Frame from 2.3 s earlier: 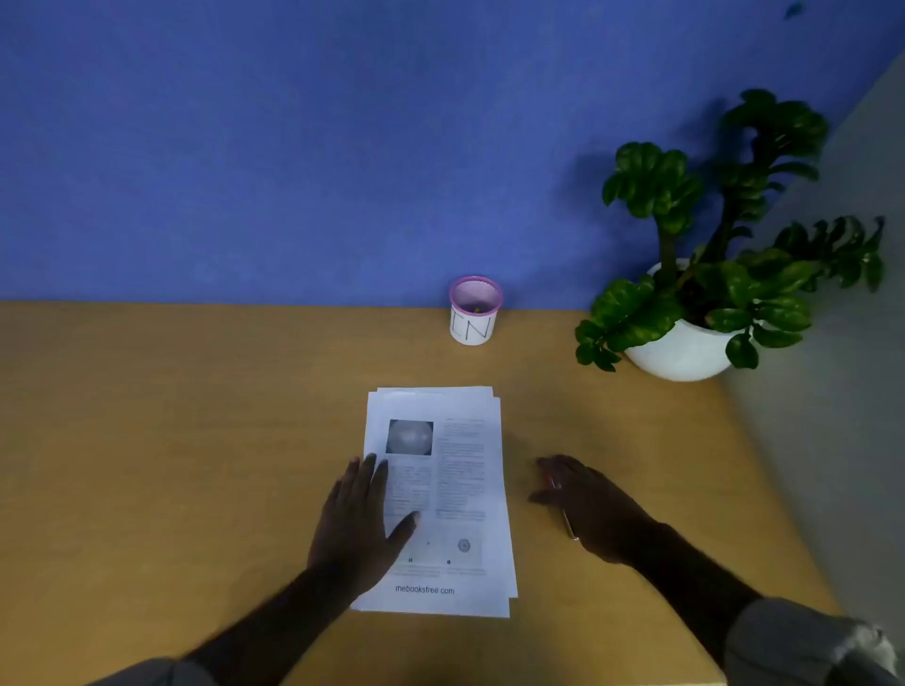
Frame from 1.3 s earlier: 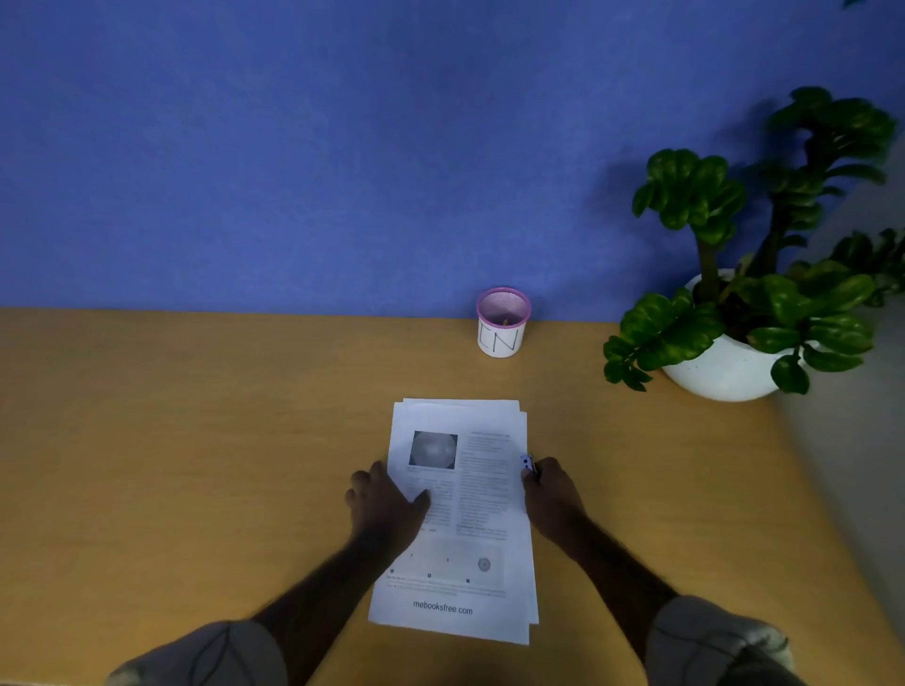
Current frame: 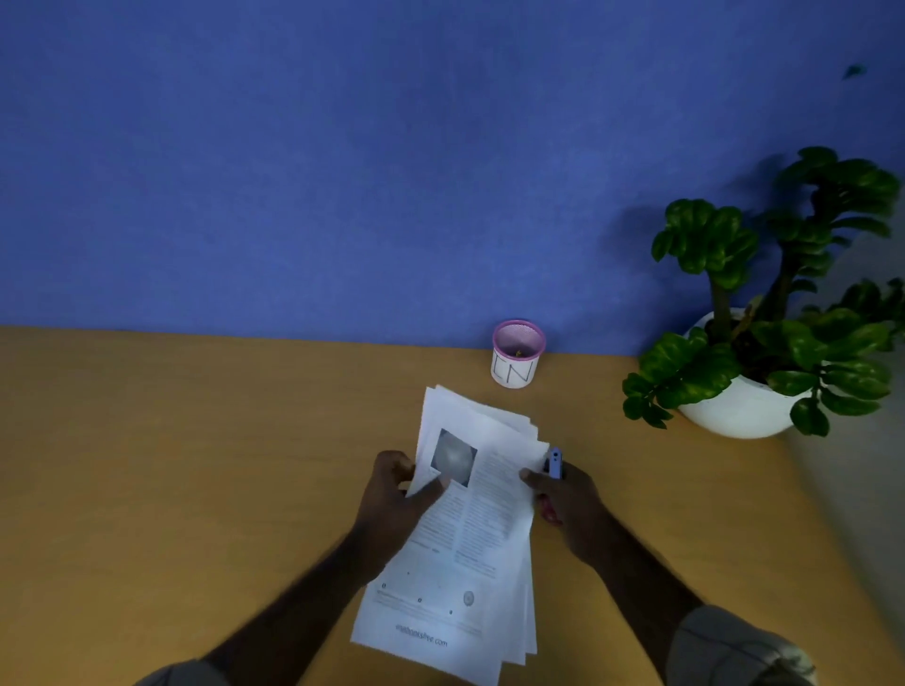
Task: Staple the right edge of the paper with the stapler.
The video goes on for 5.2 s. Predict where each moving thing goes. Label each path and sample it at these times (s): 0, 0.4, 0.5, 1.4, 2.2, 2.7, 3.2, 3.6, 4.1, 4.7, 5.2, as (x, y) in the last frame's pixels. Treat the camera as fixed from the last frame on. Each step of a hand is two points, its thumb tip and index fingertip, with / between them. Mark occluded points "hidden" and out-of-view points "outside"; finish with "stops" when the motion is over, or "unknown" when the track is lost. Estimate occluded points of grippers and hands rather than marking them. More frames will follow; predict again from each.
stack of printed papers: (460, 526) (438, 527) (399, 484) (408, 504) (416, 497) stops
small metal stapler with pink ends: (554, 471) (547, 466) (547, 451) (585, 525) (532, 528) (525, 529) stops
left hand: (443, 474)/(416, 465) (409, 461)/(399, 475) (388, 425)/(373, 444) (455, 558)/(451, 542) (509, 539)/(506, 491) (511, 538)/(509, 496) stops
right hand: (521, 478)/(534, 480) (520, 472)/(530, 473) (519, 456)/(531, 456) (575, 510)/(575, 510) (547, 537)/(532, 518) (544, 534)/(526, 517) (540, 538)/(525, 519) (534, 534)/(524, 517) (519, 523)/(519, 518) (542, 533)/(526, 518) (539, 533)/(520, 519)

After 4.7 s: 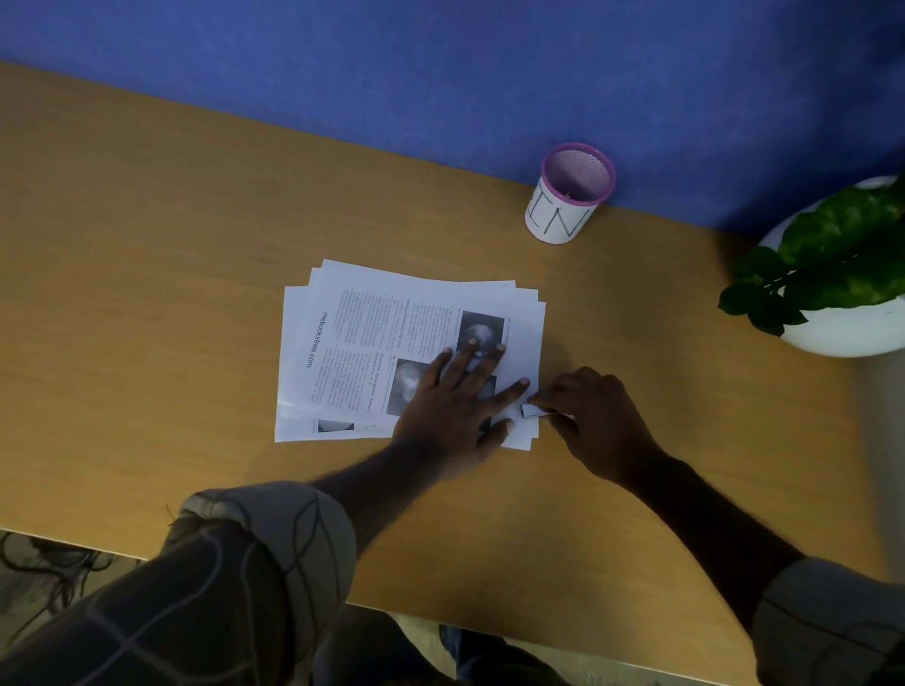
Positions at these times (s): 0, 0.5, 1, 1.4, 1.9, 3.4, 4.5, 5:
right hand: (550, 419)/(535, 400) (546, 418)/(528, 400) (537, 418)/(519, 400) (549, 412)/(531, 395) (546, 417)/(527, 401) (546, 419)/(529, 402) (538, 425)/(522, 409) (533, 427)/(515, 416)

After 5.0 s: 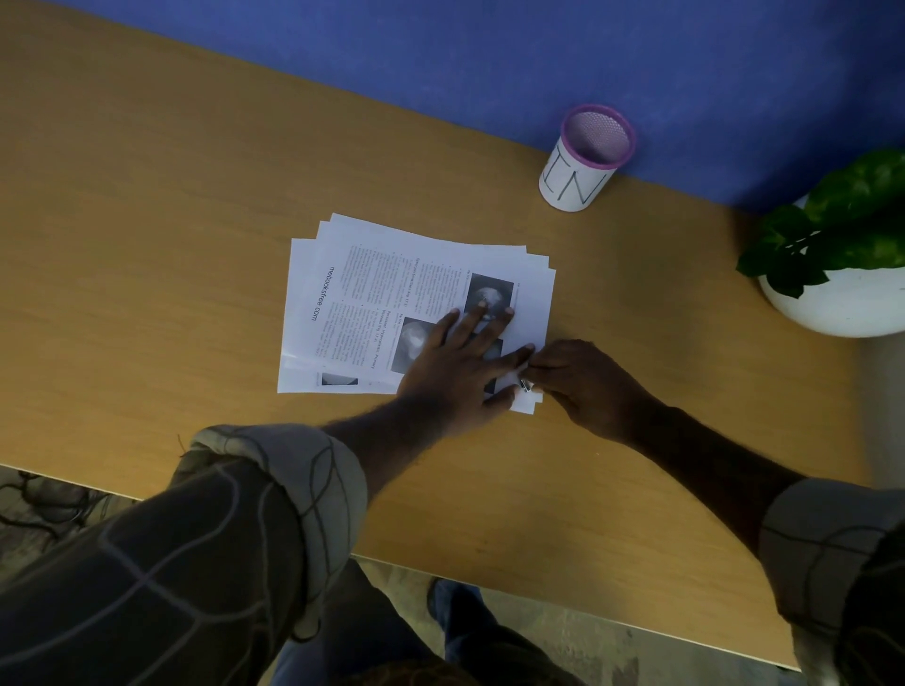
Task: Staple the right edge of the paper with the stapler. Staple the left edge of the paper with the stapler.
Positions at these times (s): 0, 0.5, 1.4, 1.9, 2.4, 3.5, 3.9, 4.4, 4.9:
stack of printed papers: (414, 315) (414, 315) (398, 374) (449, 442) stops
small metal stapler with pink ends: (527, 382) (557, 367) (572, 385) (602, 390) (568, 382) (572, 376) (569, 391) (567, 375) (570, 375)
left hand: (514, 385)/(528, 341) (514, 382)/(526, 339) (498, 372)/(499, 317) (539, 390)/(536, 338) (555, 403)/(563, 344) (555, 401)/(561, 342) stops
right hand: (538, 392)/(520, 380) (569, 376)/(558, 354) (571, 381)/(577, 365) (601, 391)/(606, 368) (564, 401)/(572, 374) (575, 384)/(577, 370) (570, 399)/(575, 376) (557, 389)/(570, 369) (573, 381)/(575, 368)

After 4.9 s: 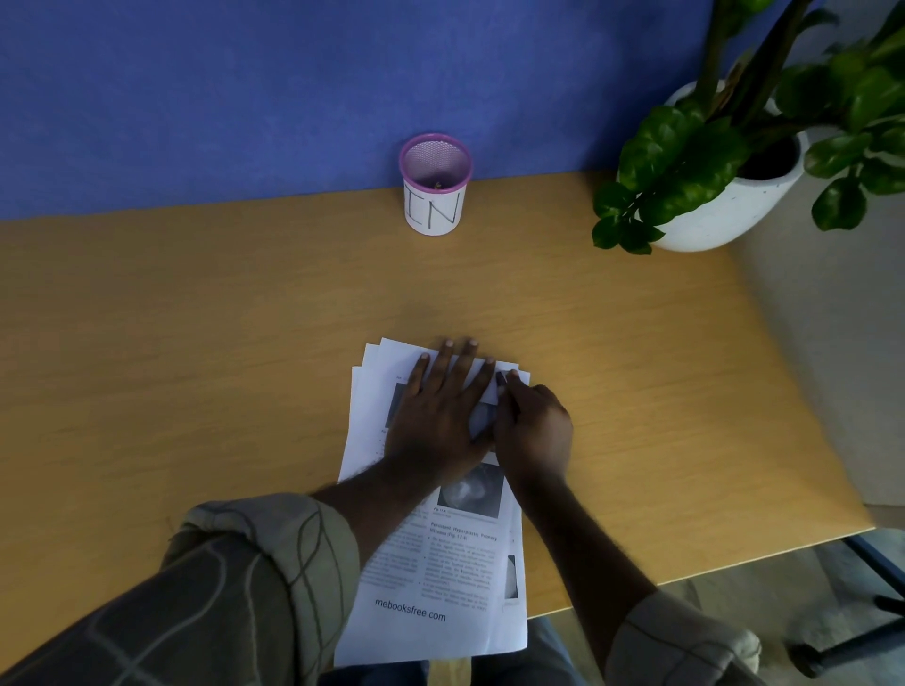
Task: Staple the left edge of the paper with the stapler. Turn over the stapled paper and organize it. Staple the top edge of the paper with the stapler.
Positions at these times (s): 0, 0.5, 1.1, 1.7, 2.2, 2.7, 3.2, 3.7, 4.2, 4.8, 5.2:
stack of printed papers: (433, 494) (433, 494) (433, 494) (433, 494) (433, 494) (406, 489) (407, 486) (374, 499) (253, 482) (344, 490) (340, 498)
small metal stapler with pink ends: (506, 385) (515, 388) (512, 382) (521, 397) (554, 385) (573, 372) (577, 375) (590, 393) (608, 418) (608, 418) (583, 397)
left hand: (498, 412)/(485, 360) (500, 415)/(485, 358) (500, 417)/(486, 357) (502, 417)/(487, 355) (500, 422)/(482, 355) (508, 491)/(460, 403) (493, 497)/(454, 399) (422, 443)/(432, 398) (241, 367)/(243, 342) (359, 414)/(351, 365) (448, 466)/(432, 408)
right hand: (511, 390)/(508, 375) (515, 378)/(512, 373) (516, 380)/(509, 384) (522, 380)/(515, 372) (563, 376)/(557, 365) (580, 361)/(575, 363) (559, 378)/(564, 348) (506, 408)/(509, 323) (432, 403)/(418, 390) (454, 451)/(476, 451) (565, 380)/(586, 377)

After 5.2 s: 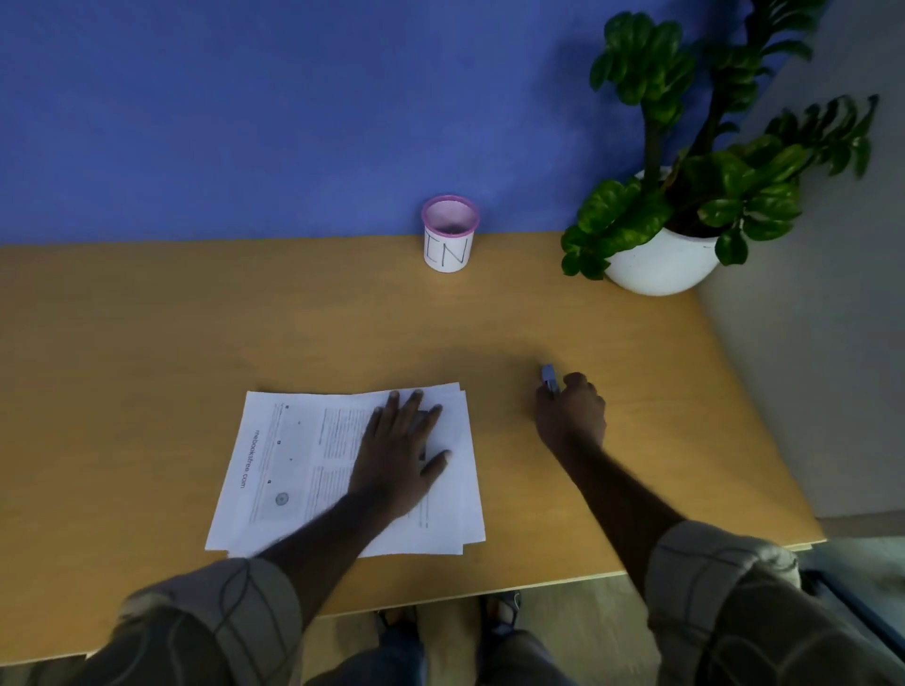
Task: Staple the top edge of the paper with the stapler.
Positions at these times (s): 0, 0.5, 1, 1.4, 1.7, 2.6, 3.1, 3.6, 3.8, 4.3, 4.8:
stack of printed papers: (351, 472) (341, 459) stops
small metal stapler with pink ends: (549, 380) (512, 420) (463, 434) (449, 432) (450, 429) (462, 430) (454, 426) (480, 423) (489, 423) (509, 424) (526, 425)
right hand: (545, 387)/(564, 388) (505, 439)/(528, 420) (466, 440)/(464, 426) (455, 456)/(459, 431) (454, 455)/(456, 426) (457, 432)/(454, 420) (458, 445)/(454, 421) (485, 432)/(477, 410) (491, 428)/(483, 407) (473, 419)/(479, 402) (451, 417)/(459, 421)

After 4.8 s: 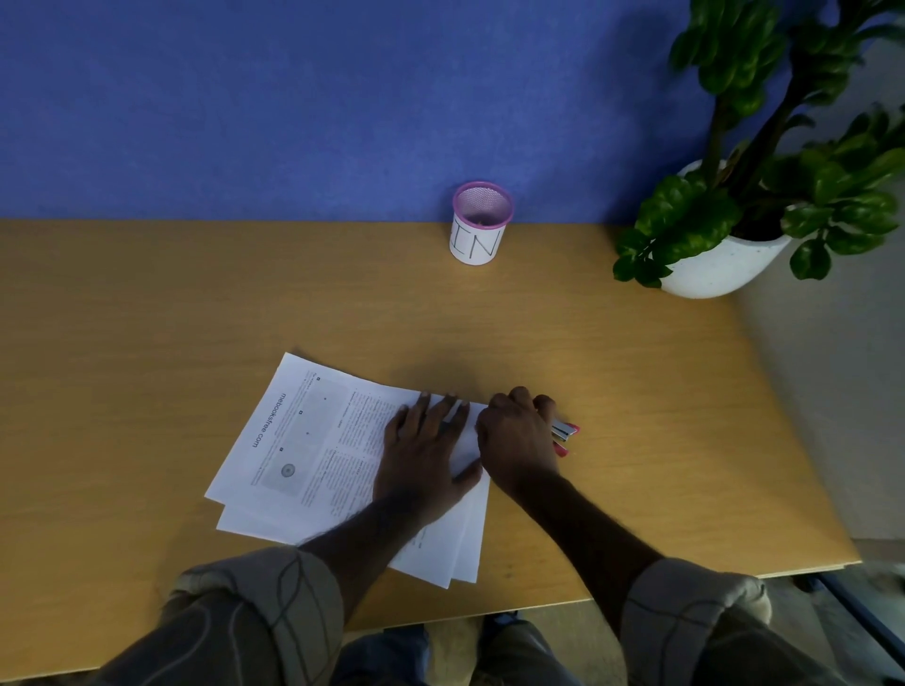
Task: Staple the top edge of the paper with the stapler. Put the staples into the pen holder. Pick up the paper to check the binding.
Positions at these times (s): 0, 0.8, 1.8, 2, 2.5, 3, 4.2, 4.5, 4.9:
stack of printed papers: (362, 468) (381, 475) (383, 473) (373, 468) (373, 454) (374, 454) (421, 255) (421, 317) (419, 331)
left hand: (481, 464)/(462, 408) (483, 417)/(465, 371) (444, 365)/(433, 373) (426, 356)/(416, 368) (393, 338)/(389, 354) (391, 338)/(384, 354) (336, 140)/(345, 132) (369, 226)/(361, 202) (360, 251)/(356, 239)
right hand: (482, 424)/(490, 428) (491, 410)/(484, 410) (481, 372)/(477, 365) (492, 328)/(489, 323) (499, 210)/(495, 209) (508, 203)/(501, 196) (483, 237)/(483, 211) (480, 287)/(482, 246) (478, 285)/(477, 258)

